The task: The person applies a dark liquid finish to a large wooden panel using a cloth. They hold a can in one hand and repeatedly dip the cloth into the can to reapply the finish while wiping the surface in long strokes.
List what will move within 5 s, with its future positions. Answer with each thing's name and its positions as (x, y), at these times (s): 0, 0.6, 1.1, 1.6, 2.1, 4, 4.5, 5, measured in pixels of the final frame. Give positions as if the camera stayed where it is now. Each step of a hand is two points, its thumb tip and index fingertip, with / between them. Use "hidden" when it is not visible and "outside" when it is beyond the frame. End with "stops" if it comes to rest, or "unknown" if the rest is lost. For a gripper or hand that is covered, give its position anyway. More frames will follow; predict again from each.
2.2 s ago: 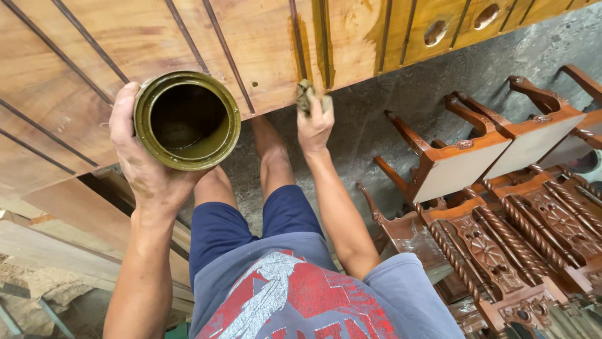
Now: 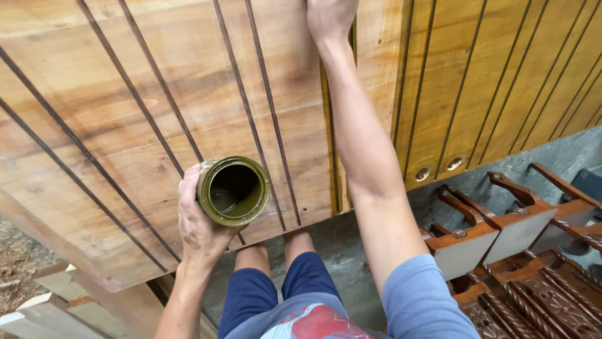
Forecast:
open can of dark wood finish: (232, 191) (236, 182) (249, 187) (307, 210) (356, 224) (249, 233) (290, 306) outside
small stained cloth: hidden hidden (302, 36) (332, 154) (351, 195) hidden (375, 194) (427, 322)
left hand: (252, 204)/(194, 172) (251, 198)/(204, 163) (264, 203)/(223, 168) (311, 221)/(292, 197) (356, 234)/(348, 215) (270, 238)/(218, 226) (313, 304)/(262, 319) outside

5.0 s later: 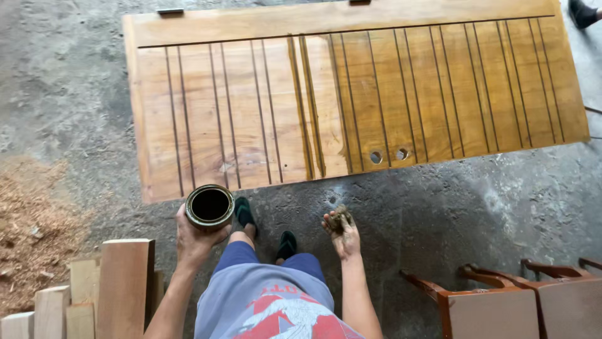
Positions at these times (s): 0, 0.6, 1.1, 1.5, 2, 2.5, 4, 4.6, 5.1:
open can of dark wood finish: (210, 207) (142, 263) (111, 274) (150, 255) (222, 218) (225, 185) (214, 134) (213, 132) (207, 129)
small stained cloth: (339, 218) (253, 208) (181, 245) (171, 245) (224, 207) (267, 176) (276, 136) (275, 111) (275, 93)
left hand: (230, 230)/(186, 204) (163, 287)/(112, 256) (133, 295)/(71, 264) (163, 275)/(109, 244) (227, 242)/(193, 202) (235, 212)/(197, 168) (225, 148)/(200, 122) (224, 144)/(198, 121) (220, 140)/(192, 118)
right hand: (348, 223)/(342, 217) (261, 213)/(256, 199) (183, 252)/(184, 234) (174, 254)/(167, 239) (239, 218)/(234, 215) (273, 176)/(270, 164) (277, 142)/(277, 134) (278, 99)/(278, 94) (279, 94)/(277, 91)

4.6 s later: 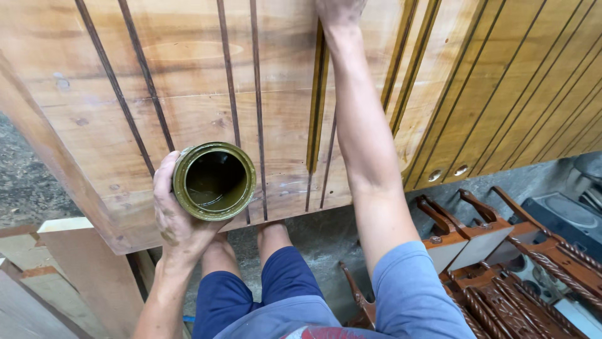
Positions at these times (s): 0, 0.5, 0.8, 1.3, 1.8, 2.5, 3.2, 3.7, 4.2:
open can of dark wood finish: (214, 182) (199, 176) (205, 175) (230, 207) (244, 251) (268, 251) (271, 260) (272, 247) (273, 247)
small stained cloth: (318, 42) outside (315, 51) (303, 135) (309, 161) (322, 171) (329, 182) (334, 184) (329, 187)
left hand: (242, 200)/(168, 162) (232, 193)/(149, 156) (235, 194)/(158, 158) (250, 222)/(193, 188) (255, 260)/(223, 245) (271, 264)/(248, 255) (277, 264)/(258, 258) (277, 261)/(259, 250) (278, 255)/(260, 244)
right hand: (330, 6)/outside outside unknown

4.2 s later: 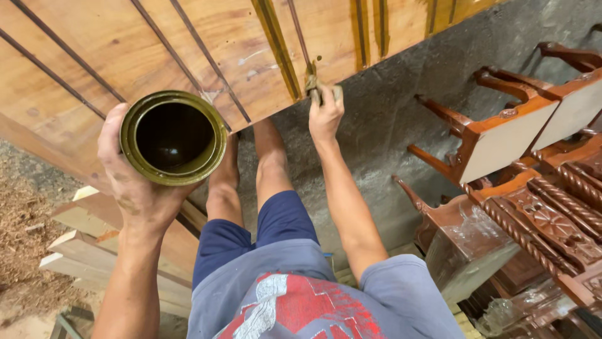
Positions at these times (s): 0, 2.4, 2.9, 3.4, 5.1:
open can of dark wood finish: (173, 137) (95, 86) (106, 90) (110, 93) (163, 175)
small stained cloth: (313, 86) hidden hidden outside outside
left hand: (208, 157)/(118, 122) (156, 113)/(14, 69) (162, 111)/(21, 63) (169, 114)/(29, 72) (206, 186)/(99, 165)

